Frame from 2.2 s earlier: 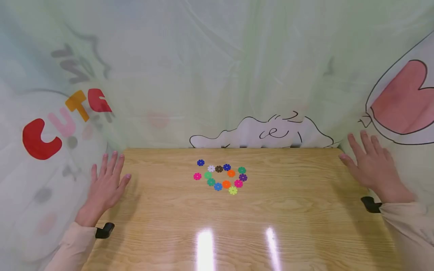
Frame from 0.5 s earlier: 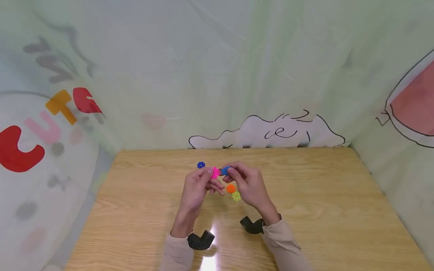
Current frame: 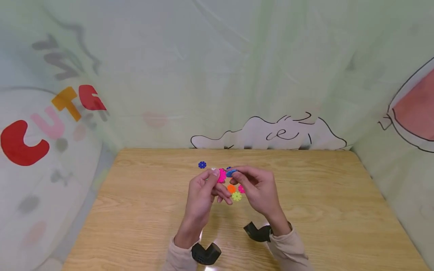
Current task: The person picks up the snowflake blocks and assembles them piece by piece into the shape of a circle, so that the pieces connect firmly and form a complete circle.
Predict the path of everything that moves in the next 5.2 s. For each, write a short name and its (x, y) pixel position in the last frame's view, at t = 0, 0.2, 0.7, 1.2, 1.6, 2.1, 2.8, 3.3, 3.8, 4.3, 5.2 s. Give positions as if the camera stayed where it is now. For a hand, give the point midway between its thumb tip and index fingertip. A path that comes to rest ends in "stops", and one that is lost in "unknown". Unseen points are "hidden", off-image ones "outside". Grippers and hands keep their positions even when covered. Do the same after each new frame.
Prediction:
pink snowflake block: (221, 175) (221, 177) (221, 183) (221, 184) (224, 185) (207, 173) (212, 180) (223, 187) (220, 191) (216, 196) (212, 191)
light blue snowflake block: (231, 173) (231, 176) (230, 181) (230, 181) (229, 184) (214, 172) (218, 172) (231, 182) (233, 190) (229, 195) (219, 183)
yellow snowflake block: (237, 196) (237, 196) (237, 196) (237, 196) (237, 196) (237, 196) (236, 189) (243, 177) (243, 184) (236, 189) (225, 178)
left hand: (231, 176) (231, 177) (230, 180) (231, 182) (233, 184) (218, 174) (222, 173) (236, 182) (237, 191) (236, 197) (231, 178)
right hand: (242, 174) (242, 178) (240, 180) (240, 179) (240, 181) (245, 179) (246, 189) (252, 169) (253, 180) (246, 188) (257, 170)

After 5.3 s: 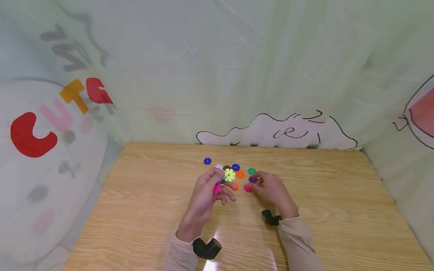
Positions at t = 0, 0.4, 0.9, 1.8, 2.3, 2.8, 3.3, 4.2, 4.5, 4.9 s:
pink snowflake block: (217, 189) (217, 192) (218, 195) (220, 197) (224, 198) (225, 203) (220, 196) (229, 201) (231, 204) (232, 206)
light blue snowflake block: (222, 181) (222, 182) (222, 186) (222, 186) (225, 187) (226, 192) (221, 187) (228, 191) (231, 194) (232, 197)
yellow snowflake block: (229, 175) (228, 176) (229, 180) (228, 179) (232, 180) (232, 184) (227, 178) (229, 183) (233, 186) (235, 188)
pink snowflake block: (248, 187) (247, 190) (245, 192) (247, 173) (243, 175) (242, 180) (234, 173) (234, 175) (238, 178) (240, 181)
purple snowflake block: (252, 179) (245, 182) (247, 181) (247, 181) (247, 181) (247, 181) (247, 181) (246, 178) (247, 170) (248, 173)
left hand: (234, 175) (233, 175) (234, 175) (235, 174) (238, 174) (241, 179) (235, 174) (237, 177) (242, 179) (242, 180)
right hand: (259, 179) (256, 188) (256, 192) (255, 174) (250, 178) (251, 182) (265, 167) (258, 175) (258, 166) (257, 168)

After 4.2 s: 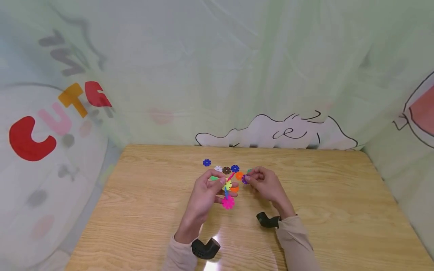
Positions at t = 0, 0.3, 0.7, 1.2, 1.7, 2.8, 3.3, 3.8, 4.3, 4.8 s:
pink snowflake block: (228, 202) (230, 206) (230, 208) (228, 209) (229, 211) (225, 207) (228, 194) (236, 196) (241, 199) (242, 212)
light blue snowflake block: (227, 193) (230, 196) (230, 198) (229, 200) (230, 201) (223, 197) (222, 188) (228, 191) (233, 196) (234, 206)
yellow snowflake block: (227, 184) (231, 187) (232, 189) (232, 192) (233, 193) (224, 187) (218, 182) (220, 187) (225, 191) (227, 198)
pink snowflake block: (231, 176) (234, 179) (236, 181) (238, 184) (239, 186) (227, 180) (216, 173) (218, 178) (223, 183) (227, 188)
purple snowflake block: (245, 179) (245, 171) (246, 174) (247, 177) (246, 181) (233, 171) (216, 165) (215, 170) (220, 173) (229, 179)
orange snowflake block: (235, 190) (235, 190) (235, 190) (235, 190) (235, 190) (235, 190) (235, 190) (236, 188) (238, 189) (243, 173)
left hand: (236, 178) (240, 180) (240, 182) (243, 185) (243, 187) (233, 178) (225, 172) (233, 173) (235, 173) (237, 178)
right hand: (257, 176) (257, 168) (256, 169) (257, 173) (256, 177) (254, 165) (245, 188) (248, 189) (247, 189) (253, 171)

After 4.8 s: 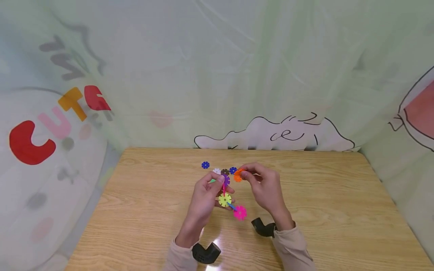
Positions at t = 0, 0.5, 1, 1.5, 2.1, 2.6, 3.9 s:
pink snowflake block: (240, 213) (240, 221) (239, 223) (238, 209) (240, 212) (240, 213) (246, 224)
light blue snowflake block: (232, 207) (232, 213) (233, 214) (230, 204) (231, 206) (232, 207) (238, 217)
yellow snowflake block: (224, 199) (225, 205) (226, 206) (222, 199) (224, 200) (224, 201) (231, 210)
pink snowflake block: (224, 190) (226, 196) (226, 197) (221, 189) (222, 191) (223, 192) (231, 200)
purple snowflake block: (226, 181) (229, 186) (230, 187) (221, 181) (223, 182) (224, 183) (232, 190)
orange snowflake block: (238, 174) (234, 180) (233, 182) (224, 173) (226, 176) (226, 176) (237, 183)
orange snowflake block: (238, 179) (238, 179) (238, 179) (238, 179) (240, 179) (246, 188) (245, 175)
left hand: (234, 179) (238, 184) (241, 184) (230, 181) (232, 182) (233, 183) (243, 189)
right hand: (250, 172) (247, 179) (246, 180) (257, 167) (247, 187) (251, 188) (256, 171)

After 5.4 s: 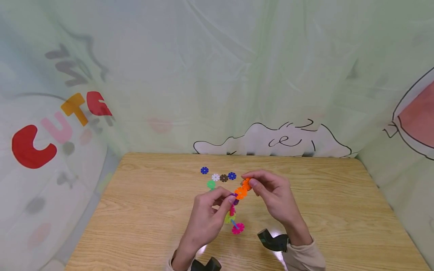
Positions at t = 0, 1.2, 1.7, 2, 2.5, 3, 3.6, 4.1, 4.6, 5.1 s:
pink snowflake block: (238, 228) (236, 223) (237, 224) (241, 229) (247, 231) (249, 223) (245, 216) (246, 222) (244, 226) (244, 231)
light blue snowflake block: (233, 222) (234, 221) (234, 221) (236, 224) (238, 224) (239, 219) (236, 214) (237, 220) (235, 223) (235, 226)
pink snowflake block: (232, 210) (233, 210) (232, 210) (231, 209) (227, 209) (226, 208) (221, 204) (223, 209) (221, 210) (222, 214)
purple snowflake block: (235, 199) (235, 197) (234, 197) (233, 198) (228, 200) (222, 200) (217, 197) (219, 201) stops
orange snowflake block: (241, 193) (242, 193) (241, 194) (239, 193) (230, 192) (223, 192) (217, 189) (221, 192) stops
orange snowflake block: (247, 184) (250, 184) (248, 186) (243, 186) (233, 183) (227, 183) (220, 181) (224, 183) stops
teal green snowflake block: (247, 180) (247, 180) (247, 180) hidden hidden hidden (246, 185) (244, 186) (249, 189) (236, 180)
left hand: (246, 199) (247, 199) (247, 199) (245, 196) (238, 189) (234, 188) (228, 184) (233, 186) stops
right hand: (257, 179) (260, 179) (258, 182) (254, 182) (245, 179) (250, 171) (256, 184) (252, 185) (253, 189) (248, 180)

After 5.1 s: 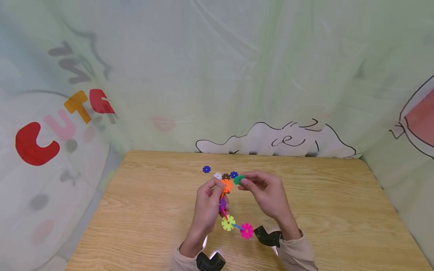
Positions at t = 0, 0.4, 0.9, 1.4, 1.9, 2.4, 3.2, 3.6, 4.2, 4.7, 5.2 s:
pink snowflake block: (247, 231) (247, 232) (245, 237) (237, 232) (221, 220) (226, 221) (228, 224) (227, 206) (235, 207) (240, 208) (239, 209)
light blue snowflake block: (237, 227) (238, 228) (235, 233) (229, 227) (212, 216) (217, 218) (219, 220) (218, 207) (227, 209) (232, 211) (232, 213)
yellow snowflake block: (228, 223) (228, 224) (225, 227) (220, 222) (204, 213) (208, 214) (211, 215) (209, 208) (217, 209) (223, 212) (223, 215)
pink snowflake block: (224, 214) (224, 215) (222, 218) (218, 213) (201, 204) (204, 206) (207, 207) (203, 202) (211, 204) (216, 206) (215, 211)
purple snowflake block: (223, 204) (224, 205) (222, 208) (218, 204) (200, 195) (203, 197) (206, 198) (197, 195) (204, 197) (210, 198) (209, 204)
orange snowflake block: (223, 195) (224, 195) (221, 198) (217, 195) (199, 187) (202, 189) (204, 190) (193, 187) (200, 190) (209, 190) (206, 196)
orange snowflake block: (227, 186) (227, 186) (225, 189) (222, 187) (203, 179) (205, 180) (208, 181) (193, 177) (198, 180) (209, 181) (205, 187)
teal green snowflake block: (239, 180) (237, 183) (233, 187) (230, 183) (211, 174) (212, 174) (214, 174) (197, 170) (202, 171) (214, 172) (210, 178)
teal green snowflake block: (215, 191) (215, 191) (215, 191) (215, 191) (215, 191) (216, 192) (233, 181) (238, 180) (226, 177) (235, 173) (230, 175)
left hand: (235, 188) (235, 189) (233, 191) (229, 187) (212, 179) (214, 180) (217, 179) (203, 178) (207, 181) (218, 183) (212, 186)
right hand: (251, 180) (249, 184) (247, 187) (243, 182) (235, 184) (229, 192) (246, 177) (250, 174) (239, 170) (248, 167) (242, 170)

